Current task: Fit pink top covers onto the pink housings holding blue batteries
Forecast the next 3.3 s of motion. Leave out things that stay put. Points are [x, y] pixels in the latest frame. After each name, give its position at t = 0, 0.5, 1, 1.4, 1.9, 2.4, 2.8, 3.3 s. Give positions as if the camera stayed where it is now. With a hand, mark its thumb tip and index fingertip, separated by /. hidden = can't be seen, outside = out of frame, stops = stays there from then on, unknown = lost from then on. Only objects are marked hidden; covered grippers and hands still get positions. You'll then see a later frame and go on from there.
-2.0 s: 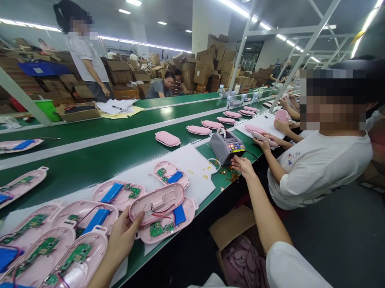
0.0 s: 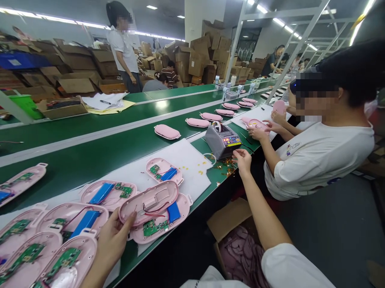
pink oval top cover: [149, 203] [148, 202] [149, 203] [148, 203] [149, 202] [153, 204] [141, 218] [140, 217]
small piece of amber tape: hidden hidden hidden hidden hidden [214, 168] [182, 187] [139, 213]
left hand: [140, 213]/[134, 212] [138, 212]/[134, 208] [137, 212]/[133, 209] [138, 211]/[135, 207] [139, 210]/[135, 207] [140, 215]/[135, 221] [138, 219]/[142, 213] [136, 222]/[138, 213]
right hand: [234, 151]/[236, 152] [231, 150]/[231, 149] [223, 156]/[221, 157] [225, 167]/[228, 167] [235, 149]/[233, 153] [215, 167]/[215, 171] [138, 212]/[145, 211] [143, 203]/[145, 196]

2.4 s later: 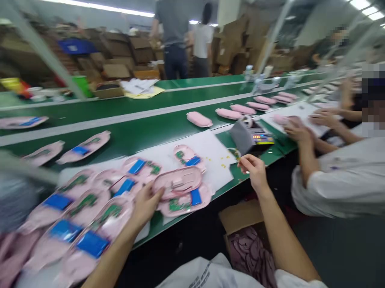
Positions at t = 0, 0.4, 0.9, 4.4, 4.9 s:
pink oval top cover: [177, 182] [183, 184] [185, 181] [181, 126] [181, 126]
pink oval top cover: hidden hidden hidden [179, 183] [205, 188]
pink housing with blue battery: hidden hidden hidden [174, 207] [182, 209]
small piece of amber tape: [238, 160] [204, 173] [164, 188] hidden hidden
left hand: [166, 190]/[161, 194] [164, 193]/[166, 188] [161, 195]/[163, 188] [159, 196]/[158, 195] [162, 201]/[161, 201]
right hand: [240, 159]/[239, 163] [164, 187]/[169, 187] [168, 180]/[170, 175] [193, 172]/[203, 167] [195, 173]/[191, 167]

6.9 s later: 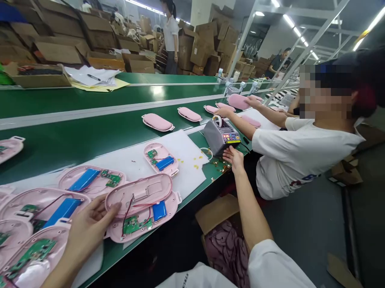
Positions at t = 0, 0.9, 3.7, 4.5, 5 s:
pink oval top cover: [140, 195] [160, 192] [135, 136] stops
pink oval top cover: hidden hidden [254, 246] [133, 195] [132, 199]
pink housing with blue battery: hidden hidden [158, 215] [147, 219] [147, 219]
left hand: [125, 205]/[117, 200] [121, 221]/[127, 201] [144, 228]/[148, 231] [126, 213]/[131, 213] [120, 203]/[103, 197]
right hand: [229, 146]/[227, 149] [125, 208]/[134, 204] [249, 232]/[241, 224] [134, 185]/[128, 181] [129, 194]/[125, 187]

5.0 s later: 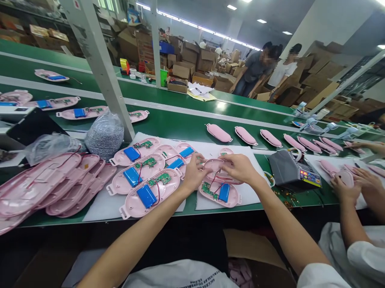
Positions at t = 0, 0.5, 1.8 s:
pink oval top cover: [220, 171] [222, 167] [212, 172]
left hand: [214, 170]/[206, 160] [213, 165]/[206, 168] [207, 171]/[210, 170]
right hand: [220, 167]/[218, 161] [237, 160]/[238, 157] [209, 169]/[211, 171]

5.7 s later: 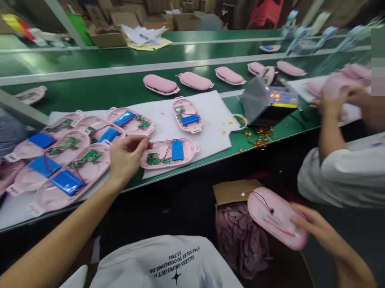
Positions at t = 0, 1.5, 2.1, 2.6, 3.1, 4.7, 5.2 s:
pink oval top cover: hidden [168, 145] [163, 139] [168, 145] [173, 142] [154, 88] [154, 88]
pink housing with blue battery: [170, 153] [154, 94] stops
left hand: [151, 141]/[151, 141] [140, 144]/[137, 136] [142, 134]/[139, 128] [144, 145]/[144, 135] [141, 148]/[140, 138] unknown

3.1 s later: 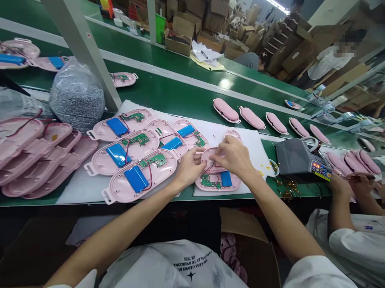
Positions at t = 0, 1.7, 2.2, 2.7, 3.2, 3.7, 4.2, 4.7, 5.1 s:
pink oval top cover: [218, 159] [212, 105] stops
pink oval top cover: hidden hidden hidden outside [269, 176] [231, 153] [233, 154] [220, 161] [226, 153]
right hand: [214, 155]/[220, 152] [290, 235]/[284, 233] unknown

